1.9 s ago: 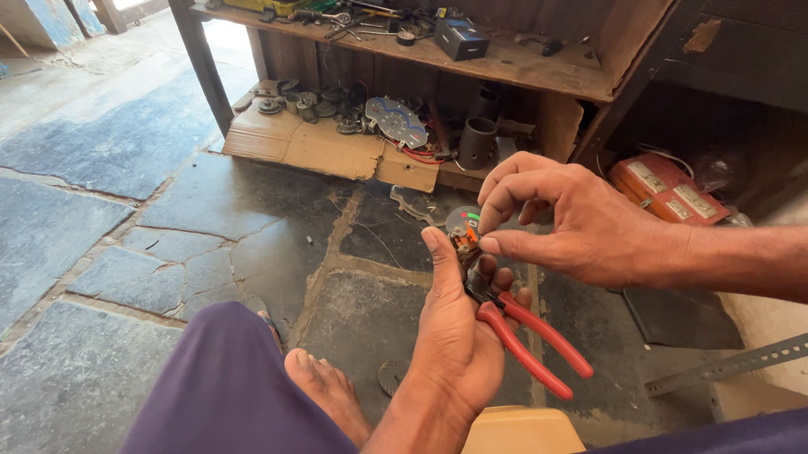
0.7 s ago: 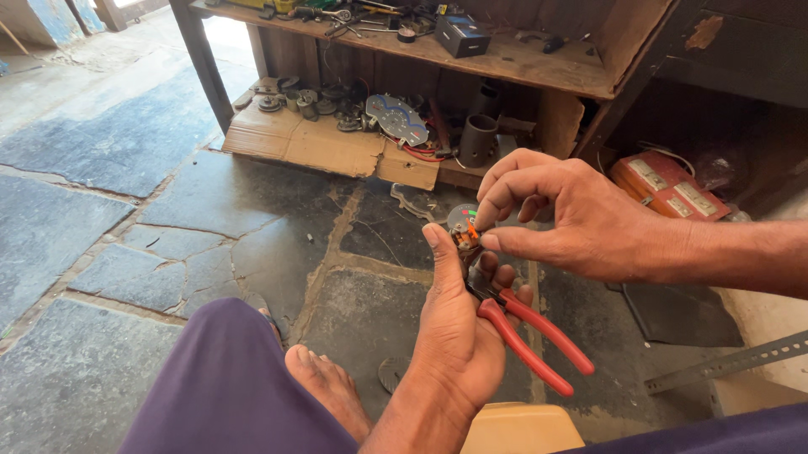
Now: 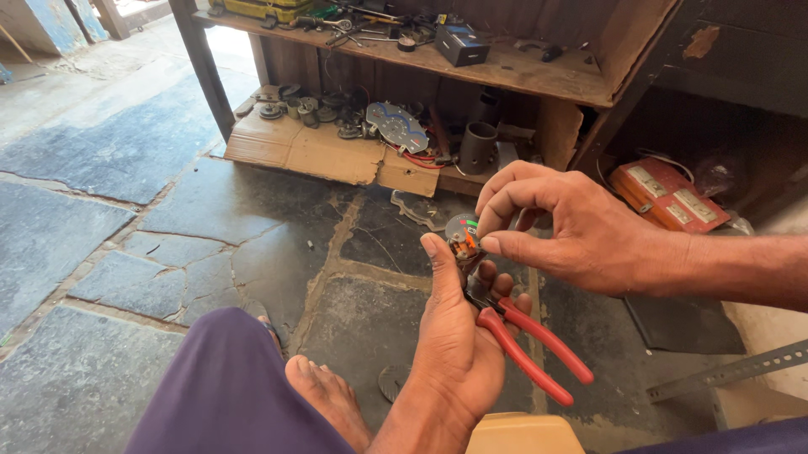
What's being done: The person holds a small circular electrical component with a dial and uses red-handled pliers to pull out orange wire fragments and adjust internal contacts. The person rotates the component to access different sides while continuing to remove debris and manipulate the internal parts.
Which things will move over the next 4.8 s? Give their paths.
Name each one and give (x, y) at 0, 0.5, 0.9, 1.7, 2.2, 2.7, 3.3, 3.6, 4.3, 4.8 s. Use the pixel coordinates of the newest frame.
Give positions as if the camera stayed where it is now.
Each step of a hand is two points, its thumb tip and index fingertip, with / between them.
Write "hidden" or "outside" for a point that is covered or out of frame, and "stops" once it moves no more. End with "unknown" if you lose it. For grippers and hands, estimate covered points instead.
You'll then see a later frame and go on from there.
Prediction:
red-handled pliers: (509, 325) (503, 318) (502, 295) (510, 301) (511, 307) stops
small round gauge with dial: (463, 236) (448, 233) (419, 218) (446, 218) (453, 219) (459, 219) (450, 219) stops
orange gauge needle: (470, 241) (451, 237) (415, 224) (444, 225) (454, 229) (466, 230) stops
tiny black screw: hidden (473, 266) (464, 305) (470, 321) (475, 325) stops
left hand: (424, 242)/(479, 253) (406, 237)/(486, 229) (389, 227)/(457, 213) (402, 227)/(474, 218) (410, 224)/(484, 221) (421, 227)/(493, 231) (418, 223)/(488, 225) (420, 223)/(492, 235) (424, 226)/(495, 238) (422, 226)/(486, 235)
right hand: (491, 252)/(491, 245) (490, 282)/(490, 263) (480, 319)/(474, 300) (477, 262)/(462, 198) (481, 231)/(462, 195) (488, 214)/(468, 195) (485, 254)/(463, 202) (480, 257)/(465, 219) (478, 260)/(472, 223) (478, 254)/(488, 232)

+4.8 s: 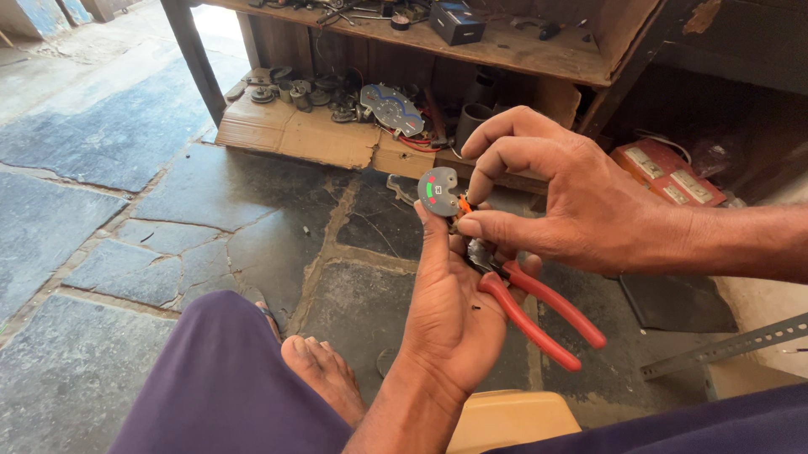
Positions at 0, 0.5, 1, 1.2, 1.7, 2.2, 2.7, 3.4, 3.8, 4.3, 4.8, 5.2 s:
red-handled pliers: (513, 288) (517, 285) (519, 284) (518, 282) (517, 282) (518, 282) (506, 279) (508, 284) (501, 281) (518, 293) stops
small round gauge with dial: (446, 197) (448, 193) (450, 191) (449, 191) (451, 190) (451, 191) (430, 200) (419, 191) (418, 209) (445, 214) (458, 220) (458, 220)
orange gauge needle: (463, 206) (466, 201) (468, 200) (468, 199) (470, 198) (469, 201) (464, 202) (463, 271) (468, 285) (480, 298) stops
left hand: (418, 204)/(484, 212) (425, 203)/(486, 208) (428, 204)/(487, 206) (425, 204)/(486, 203) (431, 199)/(489, 196) (430, 199)/(486, 201) (412, 206)/(470, 197) (406, 203)/(462, 200) (421, 208)/(469, 203) (449, 208)/(487, 220) (453, 213)/(500, 225) (451, 213)/(496, 223)
right hand: (476, 231)/(487, 208) (480, 216)/(494, 206) (482, 217)/(492, 203) (482, 216)/(490, 200) (481, 215)/(492, 197) (483, 220)/(493, 198) (473, 227)/(487, 201) (484, 290)/(481, 268) (478, 277)/(473, 258) (475, 218)/(478, 199) (480, 221)/(487, 212) (484, 220)/(481, 201)

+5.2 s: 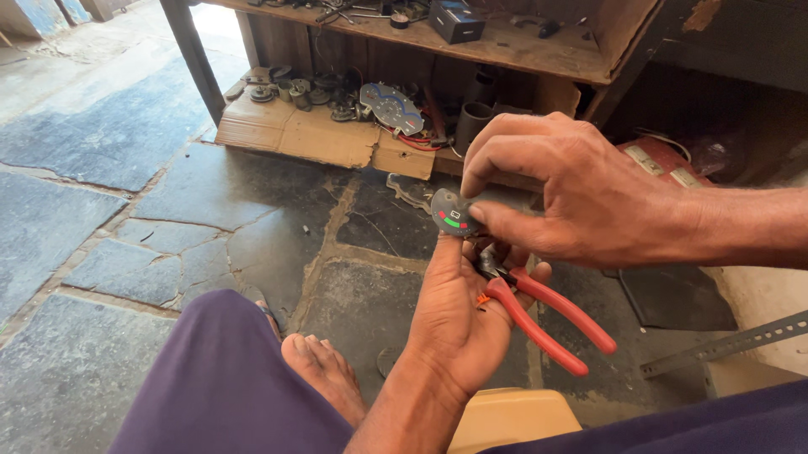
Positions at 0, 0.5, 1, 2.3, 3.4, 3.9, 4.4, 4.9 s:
small round gauge with dial: (457, 216) (468, 206) (471, 201) (475, 217) stops
left hand: (449, 209)/(495, 219) (446, 205)/(499, 223) (424, 200)/(488, 226) (433, 205)/(494, 216) (436, 205)/(493, 216) (439, 208)/(496, 215) stops
right hand: (482, 215)/(480, 196) (474, 197)/(459, 174) (490, 179)/(496, 171) (481, 223)/(479, 208) (488, 219)/(482, 204) (489, 214)/(479, 199) (489, 204)/(468, 183) (490, 211)/(474, 184)

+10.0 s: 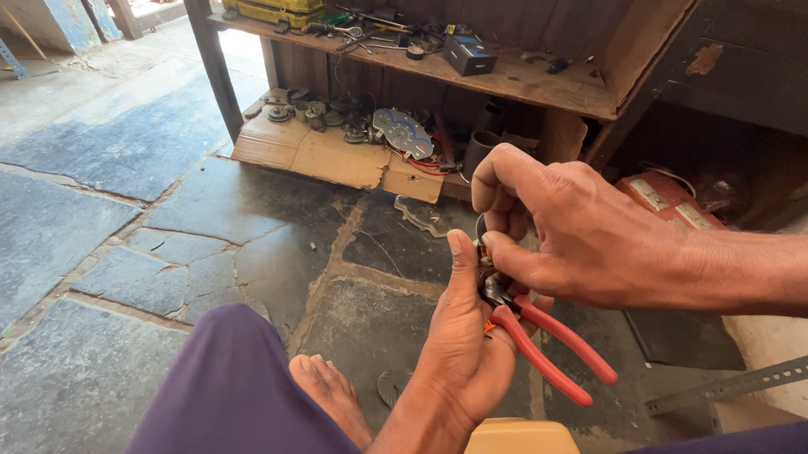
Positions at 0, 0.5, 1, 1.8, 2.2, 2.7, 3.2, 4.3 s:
small round gauge with dial: (484, 246) (484, 241) (479, 235) (480, 234) (479, 235) (472, 235) (471, 233) (468, 241)
left hand: (449, 239)/(505, 249) (453, 236)/(515, 247) (451, 236)/(508, 235) (449, 235)/(511, 242) (451, 238)/(511, 237) (450, 236)/(508, 232) (448, 242)/(501, 230) (457, 246)/(493, 247)
right hand: (489, 242)/(493, 204) (494, 244)/(485, 202) (492, 240)/(486, 207) (489, 243)/(461, 194) (489, 242)/(458, 195) (485, 245)/(467, 207) (485, 241)/(470, 199) (489, 236)/(478, 197)

